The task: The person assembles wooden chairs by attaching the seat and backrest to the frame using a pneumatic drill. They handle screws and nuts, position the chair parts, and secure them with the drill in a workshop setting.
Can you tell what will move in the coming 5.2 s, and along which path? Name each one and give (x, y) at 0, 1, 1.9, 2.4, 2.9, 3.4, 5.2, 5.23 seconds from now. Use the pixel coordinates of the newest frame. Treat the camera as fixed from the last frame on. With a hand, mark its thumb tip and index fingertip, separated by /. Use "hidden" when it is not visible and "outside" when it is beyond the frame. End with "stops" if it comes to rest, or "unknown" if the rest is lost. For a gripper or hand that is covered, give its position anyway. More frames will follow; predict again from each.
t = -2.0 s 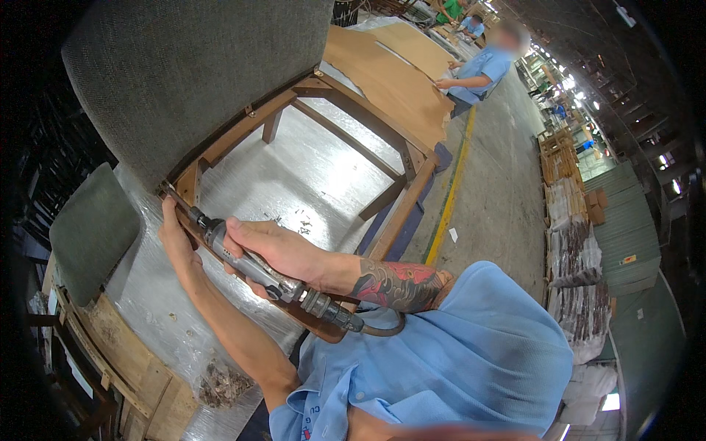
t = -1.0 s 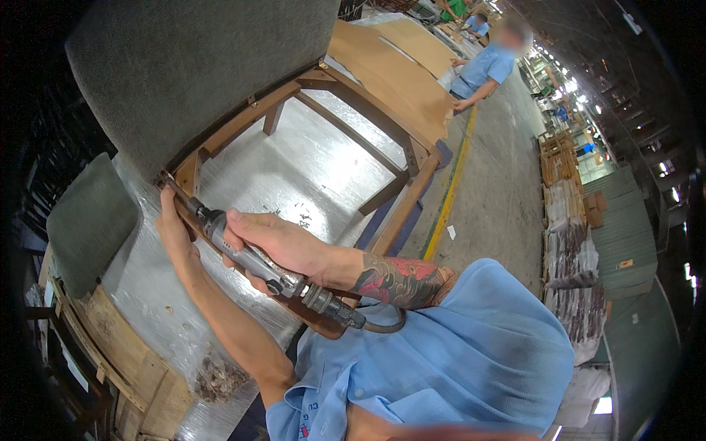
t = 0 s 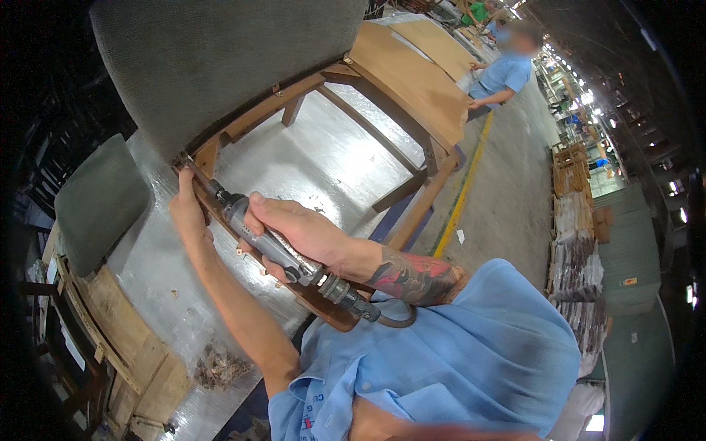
silver pneumatic screwdriver: (278, 250) (266, 236) (280, 196) (278, 187) (279, 189) (377, 196) (427, 149) (428, 149)
left hand: (182, 166)/(201, 181) (195, 158)/(209, 189) (201, 145)/(210, 167) (193, 142)/(199, 162) (194, 139)/(200, 153) (159, 274)/(157, 274) (282, 112)/(273, 106) (282, 112)/(274, 107)
right hand: (255, 193)/(263, 235) (256, 180)/(259, 216) (267, 147)/(254, 176) (254, 138)/(236, 160) (242, 139)/(223, 161) (357, 149)/(342, 181) (425, 119)/(413, 134) (425, 119)/(414, 134)

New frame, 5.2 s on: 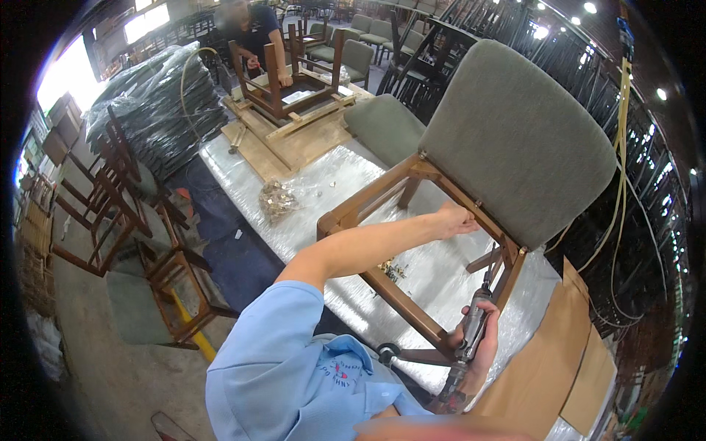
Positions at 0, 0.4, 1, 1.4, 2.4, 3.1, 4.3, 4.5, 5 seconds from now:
silver pneumatic screwdriver: (473, 327) (471, 322) (469, 318) (468, 319) (485, 318) (497, 303) (495, 305) (469, 301) (444, 286)
left hand: (468, 219)/(471, 216) (471, 214)/(473, 215) (479, 208)/(480, 212) (497, 219)/(489, 225) (513, 255)/(497, 261) (512, 247)/(497, 251) (480, 244)/(480, 247) (480, 221)/(479, 224) (478, 206)/(478, 212)
right hand: (499, 311)/(482, 305) (497, 311)/(479, 302) (492, 308)/(474, 301) (491, 308)/(472, 301) (512, 303)/(494, 294) (520, 285)/(505, 284) (521, 285)/(505, 282) (496, 282)/(476, 281) (471, 268)/(450, 268)

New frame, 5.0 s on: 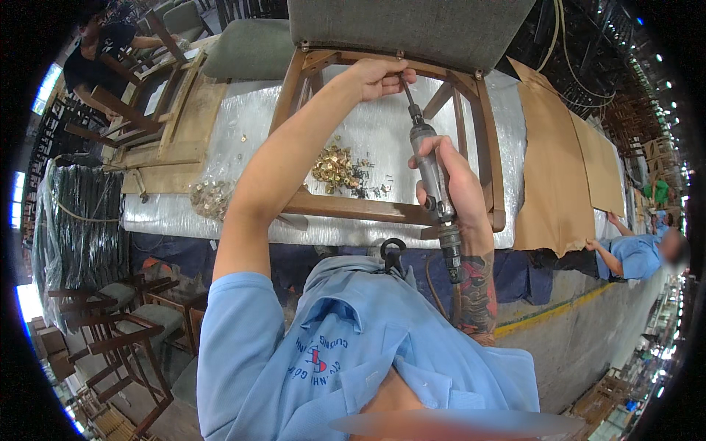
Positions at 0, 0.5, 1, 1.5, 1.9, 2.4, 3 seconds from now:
silver pneumatic screwdriver: (431, 174) (427, 161) (422, 136) (412, 125) (408, 123) (405, 113) (534, 249)
left hand: (405, 61)/(408, 67) (397, 59)/(404, 65) (401, 61)/(395, 73) (402, 62)/(398, 79) (401, 61)/(396, 79) (402, 60)/(398, 72) (352, 97)/(345, 87)
right hand: (448, 138)/(424, 151) (446, 128)/(424, 138) (436, 101)/(414, 110) (426, 93)/(404, 105) (420, 90)/(400, 103) (414, 81)/(408, 75) (541, 227)/(547, 210)

